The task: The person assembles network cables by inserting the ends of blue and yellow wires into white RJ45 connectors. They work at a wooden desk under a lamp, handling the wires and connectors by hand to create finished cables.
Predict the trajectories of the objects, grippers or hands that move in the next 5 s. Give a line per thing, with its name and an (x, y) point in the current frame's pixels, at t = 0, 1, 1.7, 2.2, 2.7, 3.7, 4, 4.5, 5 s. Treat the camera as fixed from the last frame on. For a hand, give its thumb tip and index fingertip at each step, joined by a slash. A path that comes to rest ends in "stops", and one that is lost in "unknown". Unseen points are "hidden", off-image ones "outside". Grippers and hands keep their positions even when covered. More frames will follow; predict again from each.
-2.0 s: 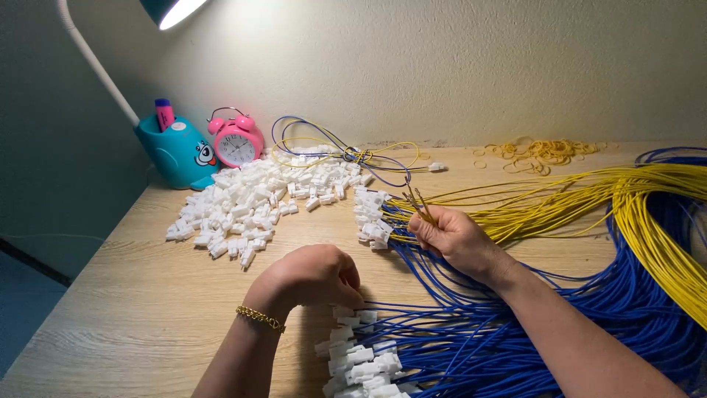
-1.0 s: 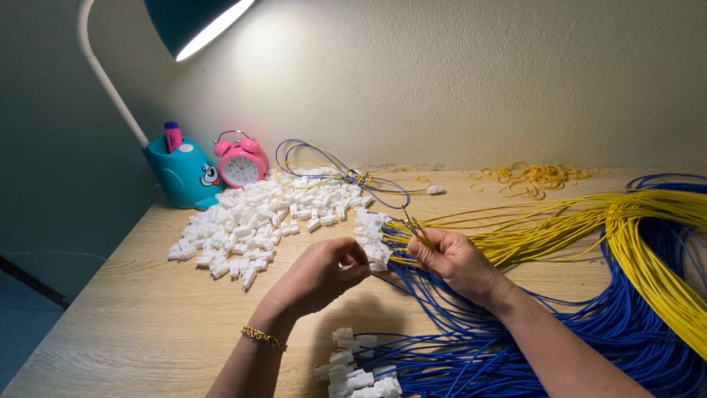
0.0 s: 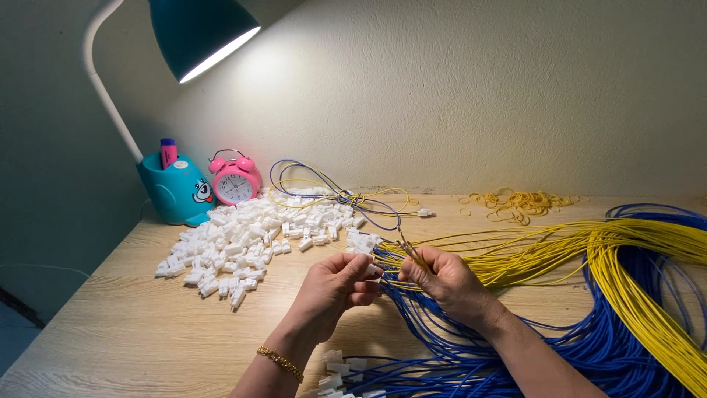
small bunch of yellow wires: (418, 259) (415, 275) (411, 277) (414, 271) stops
blue wire with white connector: (373, 270) (374, 272) (378, 275) (383, 269) (387, 268) (378, 265) (383, 267) (386, 271) (390, 274)
left hand: (366, 255)/(372, 266) (369, 253)/(378, 276) (375, 258)/(380, 276) (379, 260)/(385, 273) (381, 260)/(386, 274) (372, 257)/(379, 262) (376, 262)/(381, 264) (379, 263)/(384, 268) (384, 268)/(385, 272)
right hand: (404, 265)/(403, 277) (396, 282)/(405, 281) (392, 283)/(402, 283) (396, 275)/(408, 284) (398, 273)/(409, 280) (401, 273)/(417, 279) (398, 279)/(411, 281) stops

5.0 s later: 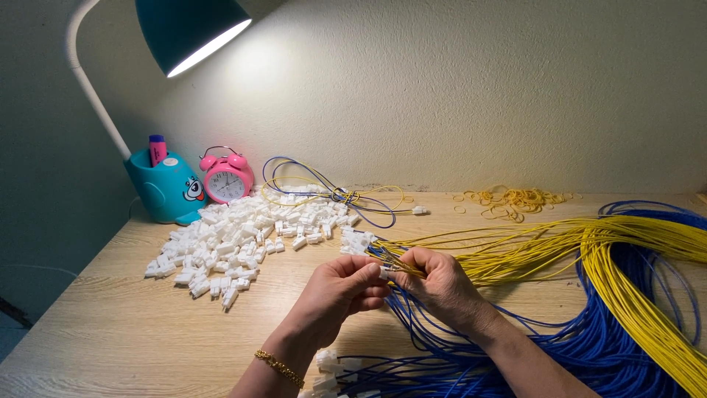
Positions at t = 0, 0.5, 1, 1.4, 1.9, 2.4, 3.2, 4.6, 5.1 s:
small bunch of yellow wires: (411, 269) (411, 253) (406, 264) (403, 272) (407, 268) (407, 264) (404, 285) (411, 267) (411, 267)
blue wire with white connector: (384, 272) (368, 277) (375, 296) (371, 291) (365, 283) hidden hidden hidden hidden
blue wire with white connector: hidden hidden hidden hidden hidden (360, 362) (368, 295) (368, 272) (374, 275)
left hand: (378, 266)/(380, 270) (369, 264)/(370, 267) (394, 270)/(396, 263) (389, 277)/(385, 284) (373, 267)/(370, 268) (382, 359)/(369, 350) (373, 275)/(369, 287) (362, 271)/(365, 262) (370, 273)/(369, 263)
right hand: (389, 275)/(404, 282) (396, 258)/(413, 277) (398, 283)/(410, 294) (392, 289)/(400, 298) (387, 273)/(390, 280) (395, 268)/(396, 278) (390, 295)/(397, 309) (394, 273)/(410, 283) (396, 274)/(415, 284)

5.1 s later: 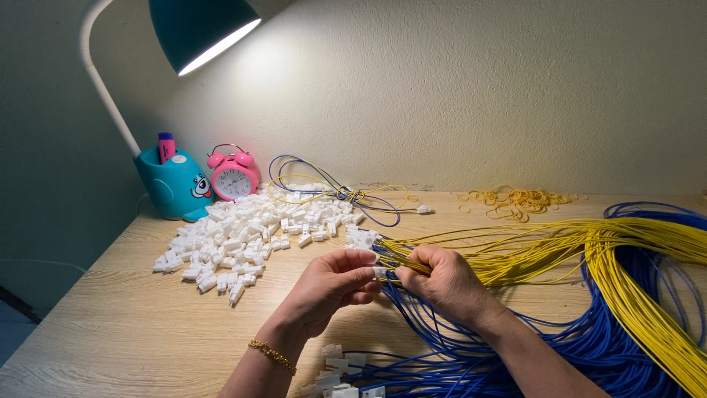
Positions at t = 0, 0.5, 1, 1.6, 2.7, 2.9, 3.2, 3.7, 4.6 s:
blue wire with white connector: (379, 272) (379, 273) (381, 276) (384, 278) (377, 288) (377, 290) (377, 287) hidden hidden
left hand: (375, 271)/(374, 261) (374, 274)/(374, 260) (379, 277)/(378, 264) (382, 278)/(382, 265) (386, 261)/(384, 270) (389, 264)/(388, 276) (384, 264)/(381, 274) (371, 321)/(364, 316) (409, 363)/(384, 360)
right hand: (400, 271)/(419, 282) (401, 274)/(419, 281) (401, 279)/(408, 280) (394, 274)/(406, 286) (394, 274)/(394, 285) (393, 276)/(396, 283) (399, 269)/(413, 283) (394, 272)/(398, 284) (395, 278)/(395, 284)

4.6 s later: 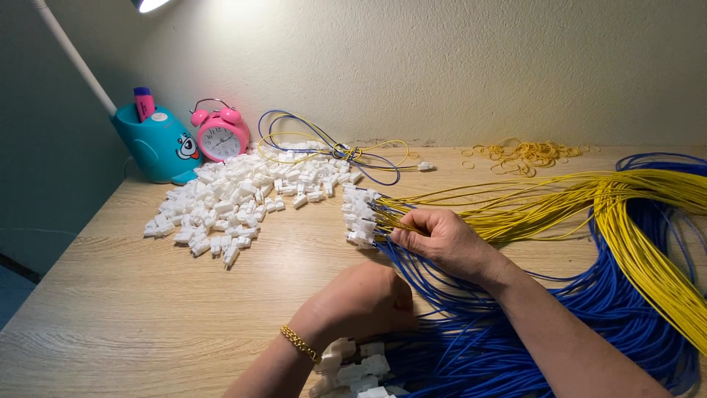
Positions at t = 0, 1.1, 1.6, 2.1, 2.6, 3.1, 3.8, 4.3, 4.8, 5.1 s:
small bunch of yellow wires: (404, 227) (414, 226) (416, 214) (418, 218) (422, 218) (420, 223) (411, 210) (409, 217) (419, 207) (412, 214)
blue wire with white connector: hidden (329, 232) (362, 231) (372, 231) (383, 237) (391, 239) (381, 232) (378, 232) (380, 232) (373, 239)
left hand: (408, 319)/(382, 317) (340, 239)/(342, 225) (365, 231)/(377, 217) (374, 232)/(381, 219) (387, 239)/(385, 231) (395, 241)/(391, 236) (381, 217)/(377, 205) (382, 214)/(382, 217) (382, 218)/(382, 218) (384, 222)/(381, 228)
right hand: (393, 236)/(394, 242) (410, 242)/(416, 255) (400, 225)/(407, 234) (399, 229)/(413, 239) (405, 237)/(417, 244) (397, 236)/(410, 248) (401, 221)/(416, 241) (400, 231)/(410, 249) (404, 219)/(410, 230) (401, 226)/(404, 240)

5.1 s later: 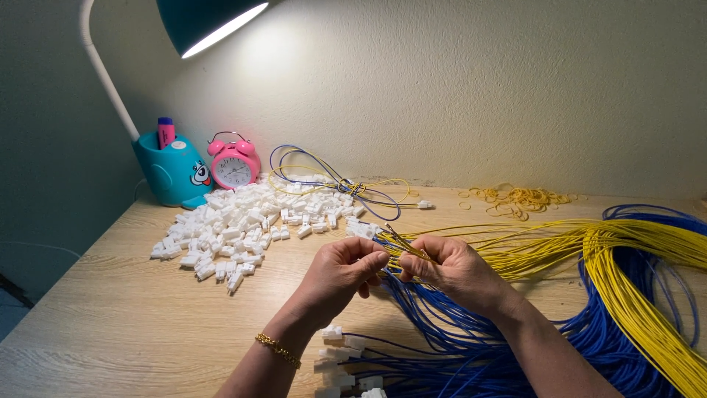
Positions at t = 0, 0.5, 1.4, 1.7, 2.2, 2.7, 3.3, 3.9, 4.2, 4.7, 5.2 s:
small bunch of yellow wires: (414, 250) (412, 274) (412, 259) (414, 259) (416, 258) (416, 260) (415, 266) (413, 268) (413, 270) (423, 245) (412, 254)
blue wire with white connector: (331, 333) (331, 333) (362, 272) (368, 268) (375, 265) (375, 266) (380, 268) (382, 272) (385, 275) (376, 263) (375, 274)
left hand: (387, 256)/(384, 262) (351, 325)/(349, 315) (364, 284)/(359, 269) (371, 278)/(366, 264) (371, 269)/(371, 264) (369, 268)/(369, 262) (376, 273)/(373, 267) (379, 275)/(377, 269) (384, 280)/(384, 273) (369, 268)/(368, 262) (384, 249)/(382, 234)
right hand: (403, 262)/(405, 275) (394, 279)/(396, 293) (396, 267)/(397, 278) (395, 269)/(405, 280) (399, 266)/(410, 276) (399, 268)/(407, 274) (399, 276)/(404, 278) (399, 277)/(406, 280) (395, 276)/(404, 281) (403, 252)/(395, 262) (398, 262)/(394, 276)

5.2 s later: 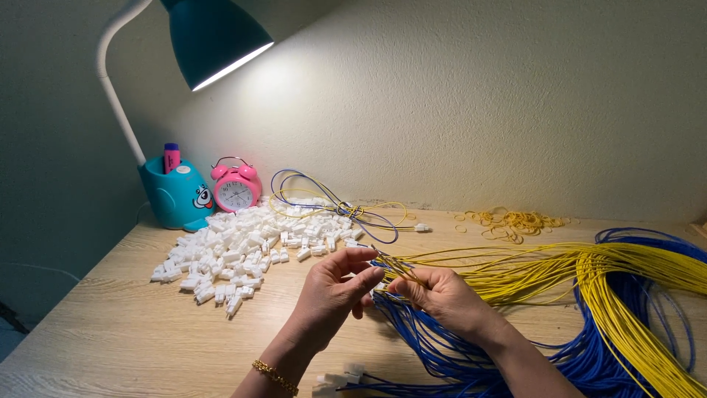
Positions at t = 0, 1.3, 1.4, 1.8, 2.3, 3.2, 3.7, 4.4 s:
small bunch of yellow wires: (409, 276) (413, 275) (409, 278) (407, 279) (389, 313) (408, 314) stops
blue wire with white connector: (353, 371) (353, 371) (353, 371) (353, 371) (356, 374) (364, 313) (367, 316) (370, 320)
left hand: (381, 272)/(379, 257) (375, 273)/(378, 280) (378, 276)/(376, 283) (372, 331)/(368, 313) (359, 383)/(358, 368) (363, 313)/(367, 300) (365, 316)/(369, 302) (367, 320)/(374, 307)
right hand: (395, 284)/(391, 298) (391, 284)/(395, 286) (388, 282)/(391, 286) (391, 286)/(392, 292) (379, 321)/(383, 331) (389, 320)/(393, 318) (392, 319)/(393, 323) (390, 320)/(393, 324)

